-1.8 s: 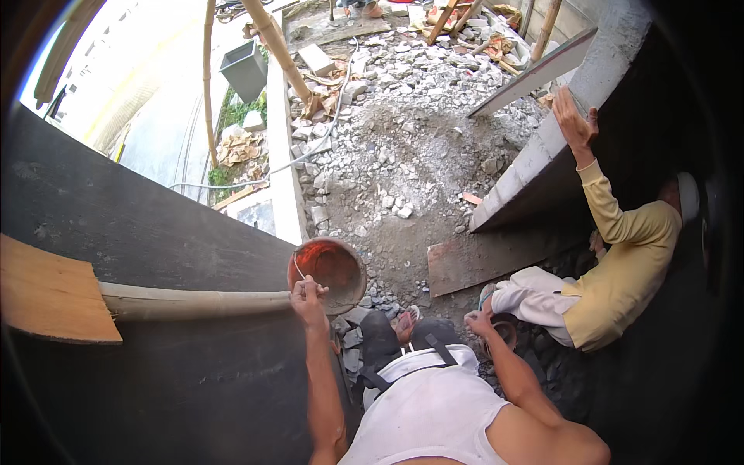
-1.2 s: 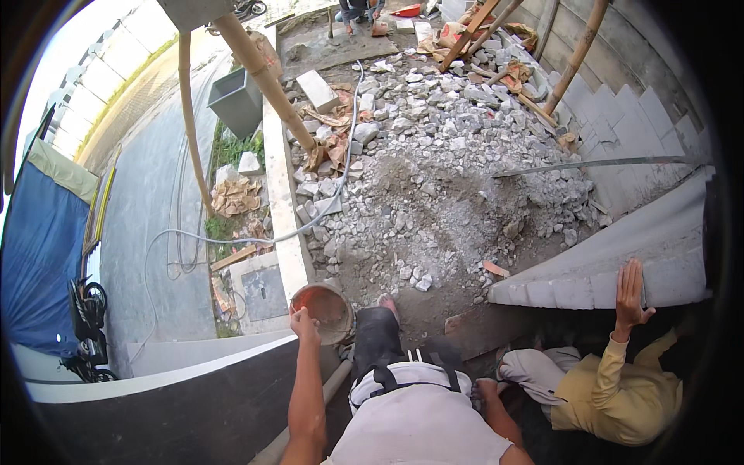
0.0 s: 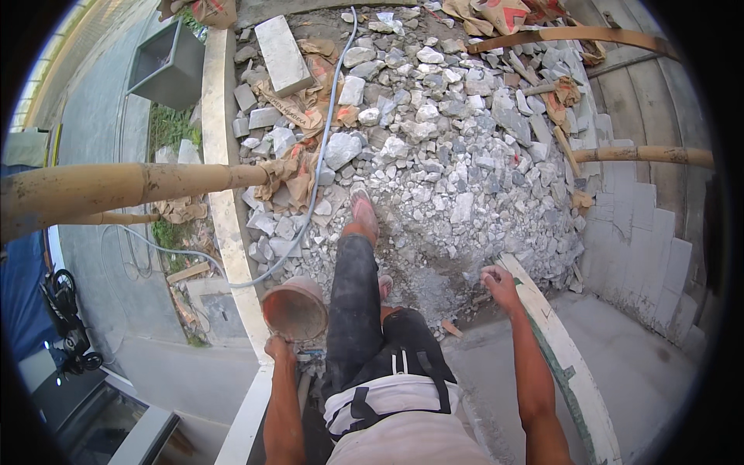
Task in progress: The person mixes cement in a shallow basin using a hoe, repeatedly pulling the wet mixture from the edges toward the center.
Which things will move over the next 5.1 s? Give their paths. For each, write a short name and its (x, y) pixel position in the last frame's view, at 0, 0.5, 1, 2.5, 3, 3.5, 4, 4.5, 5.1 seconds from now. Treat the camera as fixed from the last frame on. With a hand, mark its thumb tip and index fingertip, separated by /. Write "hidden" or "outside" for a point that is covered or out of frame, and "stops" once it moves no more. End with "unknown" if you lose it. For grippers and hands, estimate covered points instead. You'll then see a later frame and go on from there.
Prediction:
orange plastic bucket: (294, 309) (293, 251) (308, 218) (224, 12) outside (262, 5) stops
left hand: (278, 334)/(279, 332) (277, 290)/(278, 288) (293, 234)/(295, 232) (204, 12)/(207, 13) outside (252, 1)/(252, 4) (266, 4)/(264, 6) outside outside
right hand: (486, 277)/(484, 274) (495, 263)/(492, 265) (518, 189)/(516, 193) outside outside outside outside outside outside

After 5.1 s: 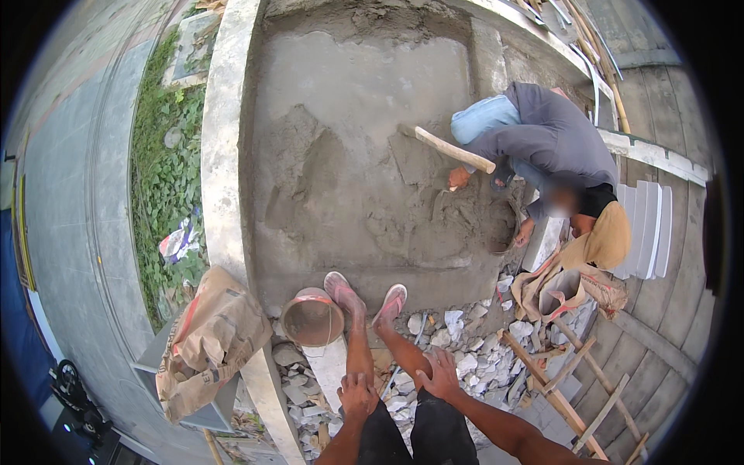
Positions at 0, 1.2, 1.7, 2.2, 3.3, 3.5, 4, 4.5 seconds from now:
left hand: (372, 388)/(364, 375) (369, 389)/(359, 373) (366, 389)/(356, 373) stops
right hand: (420, 373)/(426, 354) (413, 374)/(417, 363) (410, 376)/(414, 365) (409, 377)/(412, 365) (408, 376)/(411, 364) (407, 375)/(411, 364) (414, 372)/(418, 359) (417, 370)/(421, 358)

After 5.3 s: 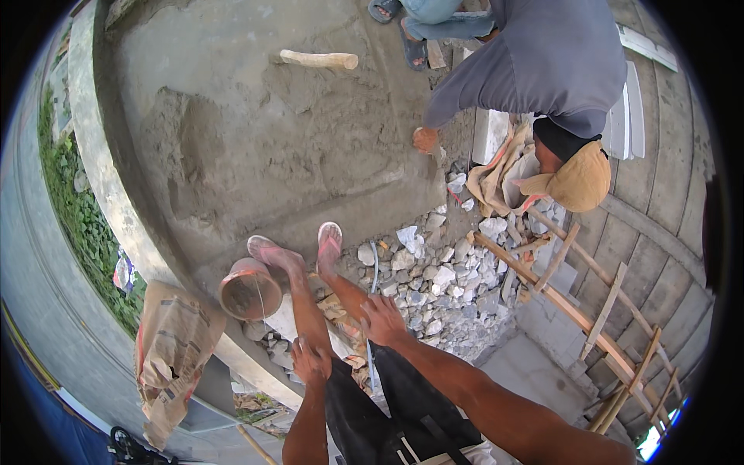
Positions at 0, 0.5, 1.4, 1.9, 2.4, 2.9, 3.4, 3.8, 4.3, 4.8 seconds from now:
wooden-handled hoe: (308, 59) (308, 59) (308, 59) (308, 59) (299, 66) (316, 51) (313, 68) (325, 75) (264, 75) (155, 91)
left hand: (320, 350)/(303, 336) (319, 350)/(302, 336) (320, 351)/(303, 337) (313, 347)/(297, 335) (284, 340)/(269, 330) (263, 292)/(258, 291) (353, 169)/(337, 170) (396, 92)/(396, 102) (341, 151)/(327, 151) (211, 131)/(211, 132)
right hand: (364, 319)/(364, 303) (365, 321)/(366, 305) (365, 320)/(365, 305) (317, 147)/(321, 121) (332, 81)/(348, 70) (361, 68)/(374, 59) (368, 102)/(376, 89) (327, 84)/(340, 83) (241, 88)/(248, 84) (146, 106)/(151, 84)

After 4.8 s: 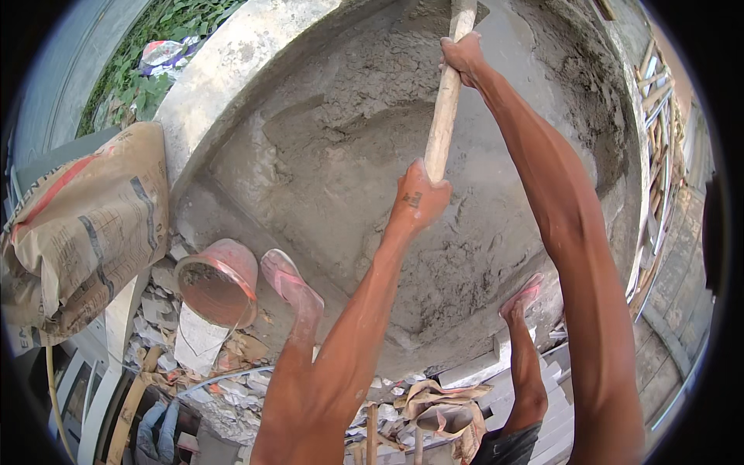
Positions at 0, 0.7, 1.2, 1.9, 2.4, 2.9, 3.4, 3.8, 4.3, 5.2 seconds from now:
wooden-handled hoe: (456, 52) (449, 218) (481, 205) (387, 99) (398, 195) (464, 288) (446, 156) (447, 287) (488, 192) (465, 308)
left hand: (446, 188)/(436, 179) (454, 349)/(449, 347) (427, 334)/(422, 324) (361, 254)/(352, 249) (426, 340)/(422, 340) (434, 386)/(428, 378) (427, 276)/(414, 266) (427, 383)/(418, 379) (443, 307)/(431, 296) (424, 400)/(416, 391)
right hand: (437, 45)/(463, 45) (439, 226)/(458, 207) (463, 212)/(475, 198) (374, 89)/(395, 88) (382, 207)/(401, 190) (450, 297)/(456, 285) (434, 147)/(437, 147) (434, 286)/(438, 285) (479, 195)/(479, 196) (452, 310)/(453, 310)

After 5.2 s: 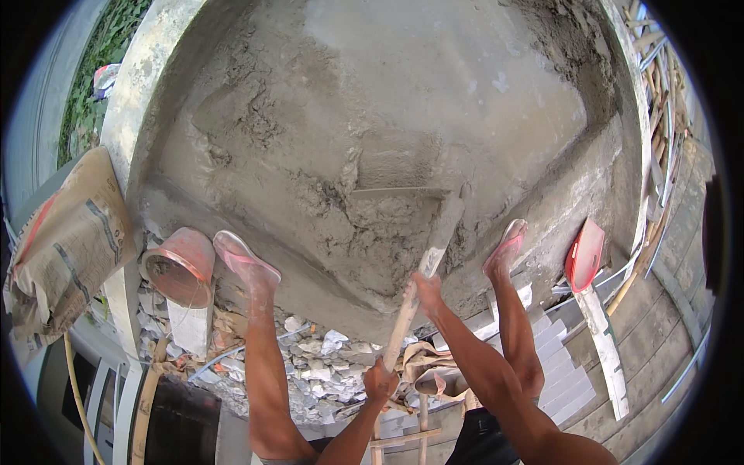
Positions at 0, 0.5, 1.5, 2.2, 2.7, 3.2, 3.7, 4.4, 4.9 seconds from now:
wooden-handled hoe: (427, 270) (335, 44) (206, 154) (375, 278) (296, 136) (385, 252) (373, 201) (172, 183) (203, 200)
left hand: (393, 370)/(384, 360) (291, 220)/(292, 212) (242, 304)/(244, 299) (392, 375)/(384, 365) (325, 265)/(307, 257) (408, 359)/(398, 354) (327, 334)/(323, 324) (168, 303)/(167, 291) (264, 327)/(266, 322)
right hand: (412, 272)/(414, 272) (322, 43)/(342, 41) (208, 161)/(220, 159) (357, 294)/(363, 292) (279, 140)/(286, 139) (374, 261)/(378, 260) (329, 219)/(339, 212) (176, 176)/(187, 174) (202, 206)/(214, 200)

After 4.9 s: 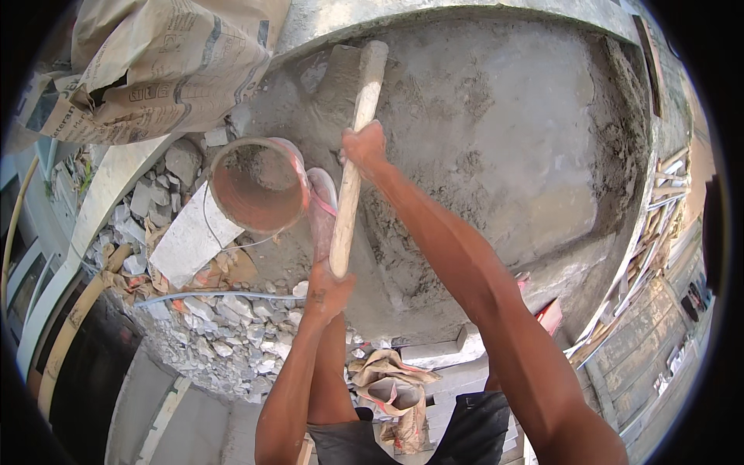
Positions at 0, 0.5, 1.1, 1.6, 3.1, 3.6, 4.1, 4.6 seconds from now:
wooden-handled hoe: (362, 128) (386, 203) (469, 297) (372, 121) (434, 272) (399, 147) (374, 109) (394, 168)
left hand: (353, 278)/(351, 274) (457, 306)/(455, 312) (439, 371)/(432, 363) (387, 235)/(381, 229) (469, 362)/(467, 365) (420, 251)/(413, 245) (390, 209)/(385, 207) (431, 275)/(427, 277)
right hand: (345, 132)/(357, 134) (381, 215)/(392, 196) (446, 309)/(452, 295) (357, 141)/(365, 124) (428, 294)/(436, 278) (382, 174)/(386, 158) (351, 130)/(356, 116) (384, 187)/(389, 172)

